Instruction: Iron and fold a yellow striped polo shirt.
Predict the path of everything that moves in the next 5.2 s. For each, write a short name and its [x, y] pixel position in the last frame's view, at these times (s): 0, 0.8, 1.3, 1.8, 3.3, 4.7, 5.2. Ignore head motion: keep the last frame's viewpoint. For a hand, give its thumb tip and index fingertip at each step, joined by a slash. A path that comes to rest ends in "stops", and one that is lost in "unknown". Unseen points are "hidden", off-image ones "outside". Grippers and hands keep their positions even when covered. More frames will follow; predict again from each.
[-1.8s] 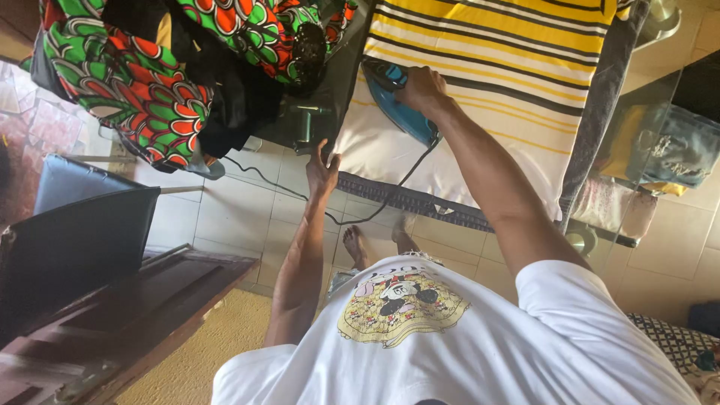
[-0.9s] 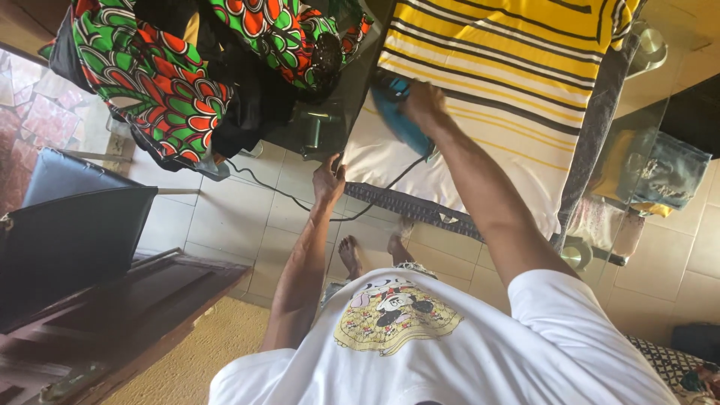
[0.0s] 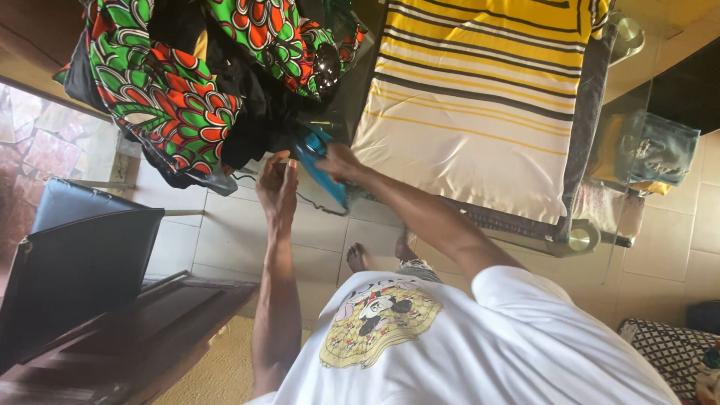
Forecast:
blue steam iron: [319, 164] [269, 122] stops
yellow striped polo shirt: [477, 73] [477, 73] [494, 71] [498, 75] [492, 97] [482, 102] [482, 93]
left hand: [294, 163]/[288, 153] [380, 174]/[379, 160] [358, 144]/[344, 130] [350, 134]/[344, 123] [429, 129]/[426, 105] outside outside
right hand: [318, 165]/[327, 167] [335, 152]/[348, 139] [531, 181]/[563, 181] [545, 183]/[548, 185] [527, 141]/[540, 130] outside [586, 21]/[590, 10]

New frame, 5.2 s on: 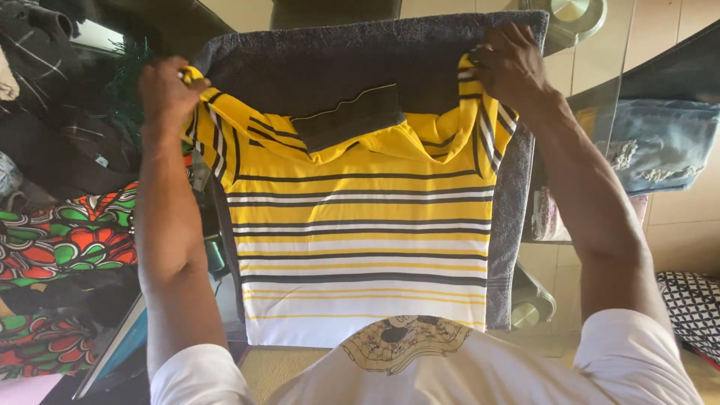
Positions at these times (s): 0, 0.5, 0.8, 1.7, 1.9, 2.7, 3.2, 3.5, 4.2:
yellow striped polo shirt: [362, 216] [371, 221] [375, 212] [373, 212] [375, 208] [366, 206] [361, 219] [365, 230] [357, 252]
left hand: [210, 88]/[187, 67] [319, 126]/[306, 112] [305, 37]/[294, 29] [302, 53]/[280, 37] [306, 45]/[297, 42] [263, 111]/[248, 90] [323, 168]/[299, 147] [460, 281]/[455, 272] [500, 352]/[484, 338]
right hand: [472, 71]/[474, 54] [390, 105]/[400, 92] [422, 28]/[429, 27] [393, 59]/[411, 52] [397, 18]/[404, 18] [481, 84]/[490, 52] [563, 70]/[590, 52] [516, 167]/[513, 163] [562, 137]/[581, 121]

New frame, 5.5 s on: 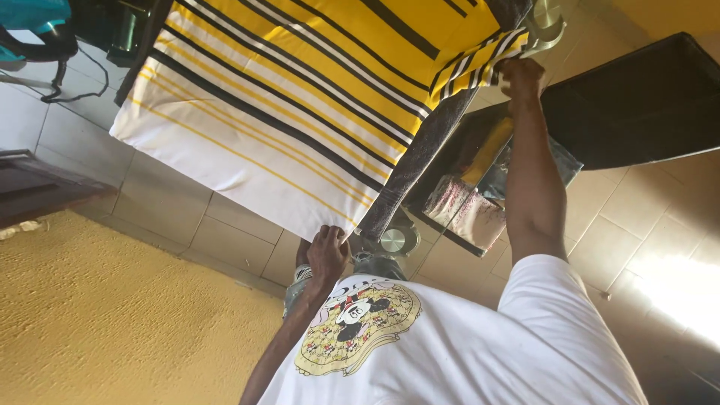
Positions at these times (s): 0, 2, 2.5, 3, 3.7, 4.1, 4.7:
yellow striped polo shirt: [309, 79] [302, 77] [299, 75] [289, 69] [248, 15] [268, 1] outside
left hand: [346, 240]/[341, 233] [293, 200]/[291, 193] [285, 208]/[280, 203] [260, 211]/[255, 213] [268, 75]/[258, 76] outside outside

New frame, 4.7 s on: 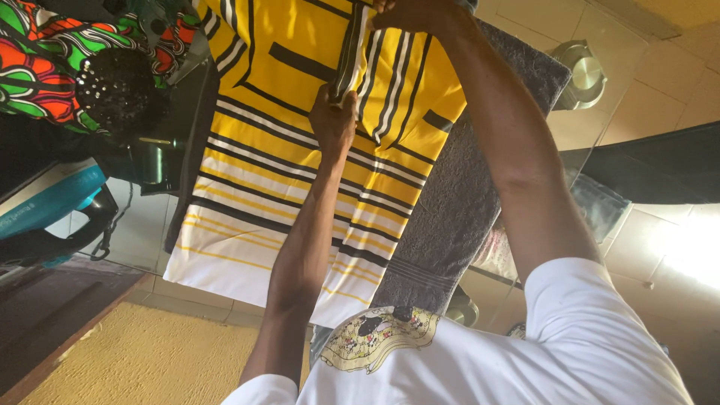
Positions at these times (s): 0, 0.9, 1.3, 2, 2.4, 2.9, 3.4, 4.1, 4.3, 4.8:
yellow striped polo shirt: [315, 152] [316, 157] [305, 155] [309, 149] [309, 149] [278, 172] [302, 202] [317, 224] [315, 220] [340, 172]
left hand: [356, 92]/[349, 87] [373, 107]/[370, 94] [405, 148]/[411, 132] [414, 172]/[409, 144] [394, 205]/[379, 171] [304, 298]/[291, 291] [316, 327]/[305, 313] [324, 342]/[326, 318] [313, 343]/[310, 319] [374, 264]/[375, 247]
right hand: [372, 16]/[380, 9] [407, 9]/[403, 15] [456, 66]/[454, 63] [404, 41]/[407, 40] [394, 64]/[404, 38] [353, 180]/[362, 158] [352, 323]/[363, 300] [334, 327]/[343, 315] [337, 333]/[346, 327] [353, 289]/[379, 271]

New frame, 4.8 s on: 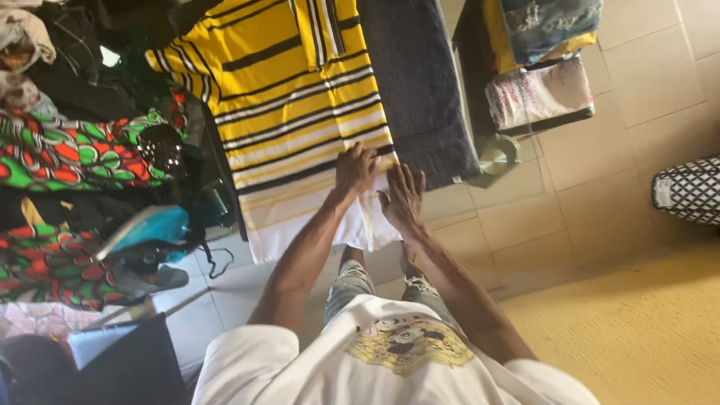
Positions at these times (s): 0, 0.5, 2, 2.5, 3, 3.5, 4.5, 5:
blue steam iron: [148, 234] [148, 234] [148, 234] [148, 234] [154, 147] [340, 68] outside [363, 2]
left hand: [381, 164]/[374, 149] [388, 5]/outside [380, 212]/[379, 180] [308, 262]/[310, 237] [257, 271]/[277, 258] [286, 56]/[291, 46] outside [324, 14]/outside
right hand: [378, 196]/[390, 167] [380, 157]/[402, 134] [383, 228]/[398, 216] [198, 224]/[201, 197] [161, 171]/[171, 163] [334, 57]/[340, 68] outside outside

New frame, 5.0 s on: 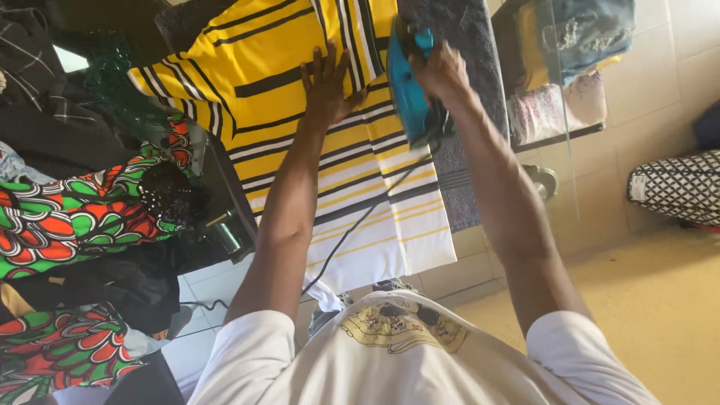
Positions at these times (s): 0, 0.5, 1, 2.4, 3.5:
blue steam iron: [416, 85] [424, 200] [357, 75] [414, 229] [445, 345]
left hand: [366, 94]/[346, 50] [363, 170]/[345, 140] [339, 167]/[327, 140] [357, 254]/[346, 226] [342, 334]/[335, 333]
right hand: [414, 53]/[435, 52] [422, 176]/[440, 178] [348, 40]/[369, 46] [409, 202]/[429, 195] [435, 314]/[448, 308]

